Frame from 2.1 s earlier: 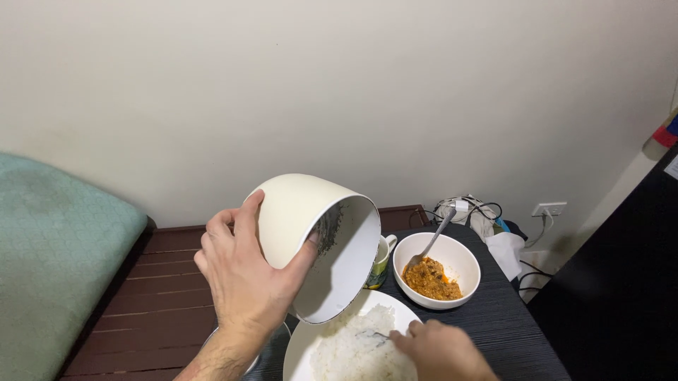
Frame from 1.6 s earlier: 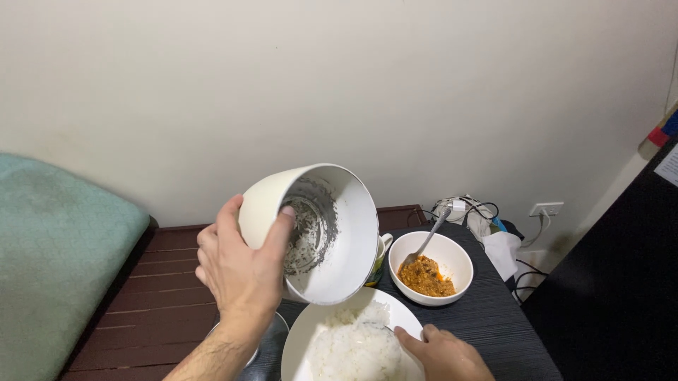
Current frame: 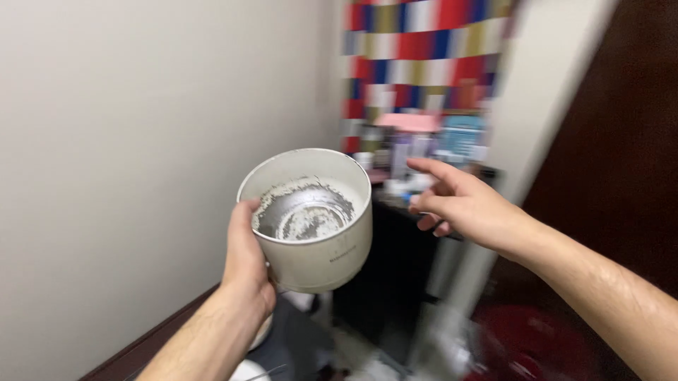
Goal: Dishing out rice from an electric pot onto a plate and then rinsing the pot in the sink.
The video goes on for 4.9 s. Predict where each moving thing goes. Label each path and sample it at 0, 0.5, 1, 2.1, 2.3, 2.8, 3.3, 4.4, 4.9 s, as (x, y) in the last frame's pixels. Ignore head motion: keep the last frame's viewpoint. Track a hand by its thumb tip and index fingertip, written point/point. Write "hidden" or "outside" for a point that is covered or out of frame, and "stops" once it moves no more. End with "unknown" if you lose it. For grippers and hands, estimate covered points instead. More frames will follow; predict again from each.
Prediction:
cream electric pot: (307, 219) (411, 254) outside outside outside outside outside outside outside
left hand: (252, 200)/(273, 209) (352, 230)/(366, 232) outside outside outside outside outside outside outside
right hand: (414, 198)/(413, 165) (574, 241)/(546, 204) outside outside outside outside outside outside outside

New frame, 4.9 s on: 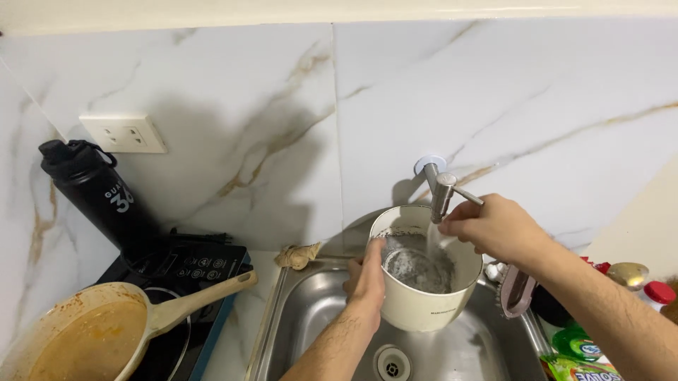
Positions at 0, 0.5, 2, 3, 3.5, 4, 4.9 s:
cream electric pot: (425, 268) (428, 269) (423, 277) (435, 272) (439, 273) (433, 274) (450, 272)
left hand: (381, 242)/(365, 259) (387, 242)/(365, 260) (381, 252)/(364, 265) (385, 251)/(368, 262) (390, 252)/(371, 265) (388, 254)/(367, 274) (396, 258)/(392, 266)
right hand: (440, 226)/(448, 227) (445, 239)/(442, 237) (457, 213)/(470, 215) (467, 206)/(475, 210) (472, 208)/(479, 208) (472, 204)/(481, 206) (474, 210)/(480, 210)

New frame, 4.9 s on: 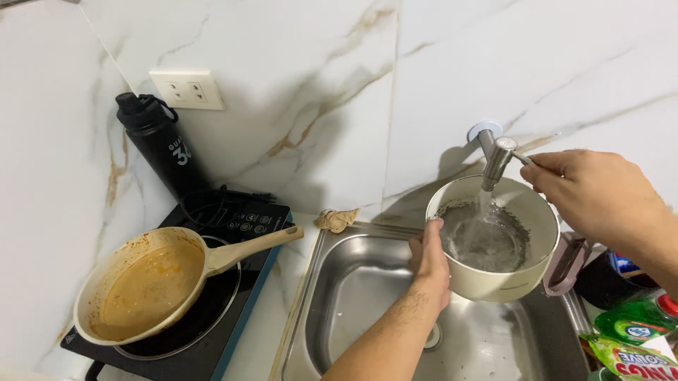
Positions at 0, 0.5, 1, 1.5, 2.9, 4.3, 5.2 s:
cream electric pot: (493, 239) (484, 239) (482, 242) (483, 244) (486, 243) (473, 252) (391, 273)
left hand: (439, 221)/(431, 232) (432, 221)/(422, 238) (431, 223)/(421, 242) (432, 226)/(420, 243) (436, 225)/(422, 242) (428, 226)/(407, 242) (376, 238)/(328, 235)
right hand: (529, 174)/(534, 177) (527, 172)/(534, 176) (526, 172)/(535, 178) (528, 172)/(534, 177) (523, 172)/(530, 176) (488, 177)/(508, 186) (449, 267)/(427, 257)

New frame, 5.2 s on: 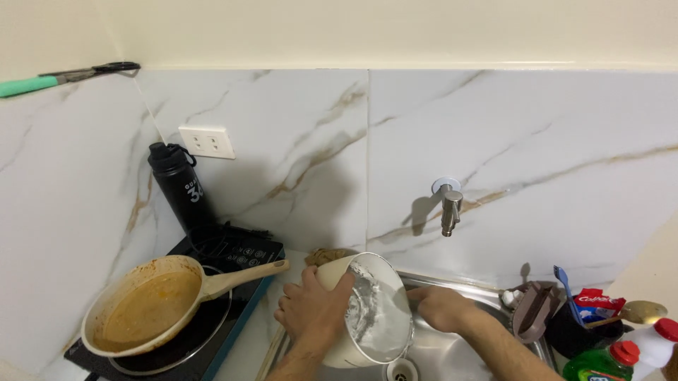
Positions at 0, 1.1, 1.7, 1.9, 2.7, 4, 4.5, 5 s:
cream electric pot: (366, 311) (277, 354) outside outside outside outside stops
left hand: (352, 277)/(312, 272) (233, 324)/(241, 333) (189, 370)/outside (197, 361)/(192, 359) (192, 374)/(191, 365) (212, 331)/(172, 270) outside unknown
right hand: (423, 310)/(405, 300) (333, 309)/(341, 315) (303, 356)/(312, 361) (300, 360)/(312, 367) (294, 355)/(306, 379) (331, 296)/(352, 269) outside/(216, 365) unknown

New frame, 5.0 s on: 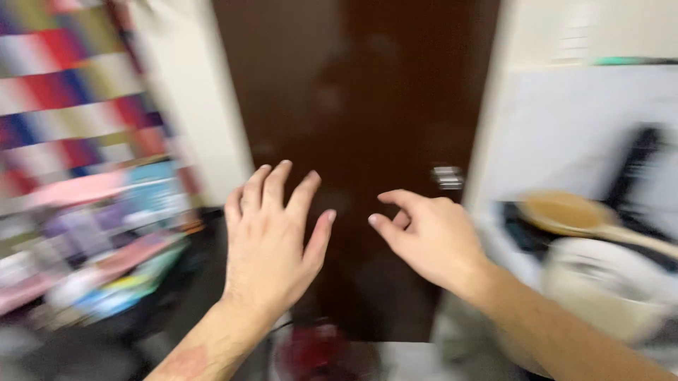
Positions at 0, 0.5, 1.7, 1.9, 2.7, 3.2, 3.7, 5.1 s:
left hand: (327, 220)/(306, 169) outside unknown
right hand: (374, 220)/(384, 199) outside unknown

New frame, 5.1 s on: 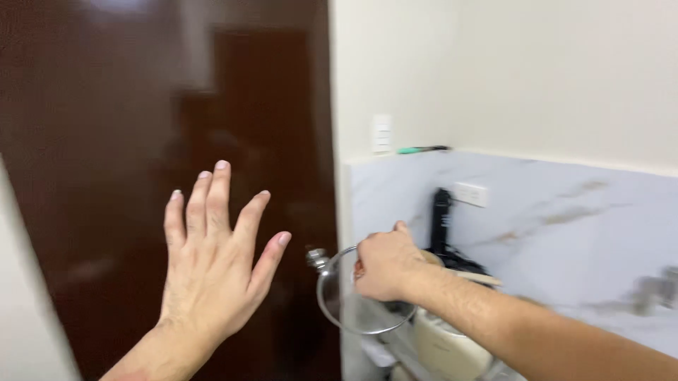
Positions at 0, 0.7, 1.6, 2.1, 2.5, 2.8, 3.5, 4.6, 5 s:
cream electric pot: (450, 345) (450, 345) (459, 362) (459, 349) (461, 346) (457, 344) (457, 337) (458, 322) (458, 322)
glass lid with copper knob: (362, 289) (472, 297) (452, 306) (458, 317) (460, 318) (459, 320) (460, 320) (447, 315) (447, 315)
left hand: (283, 236)/(258, 189) (431, 204)/(418, 182) (427, 300)/(417, 311) (427, 307)/(428, 315) (425, 310)/(423, 318) (434, 309)/(425, 307) (430, 314)/(425, 315) (544, 311)/(550, 272) (636, 376)/(642, 354)
right hand: (365, 276)/(374, 276) (479, 287)/(487, 292) (450, 299)/(459, 301) (479, 298)/(496, 320) (485, 295)/(490, 326) (490, 300)/(488, 331) (491, 298)/(489, 324) (601, 359)/(612, 360) (632, 356)/(663, 345)

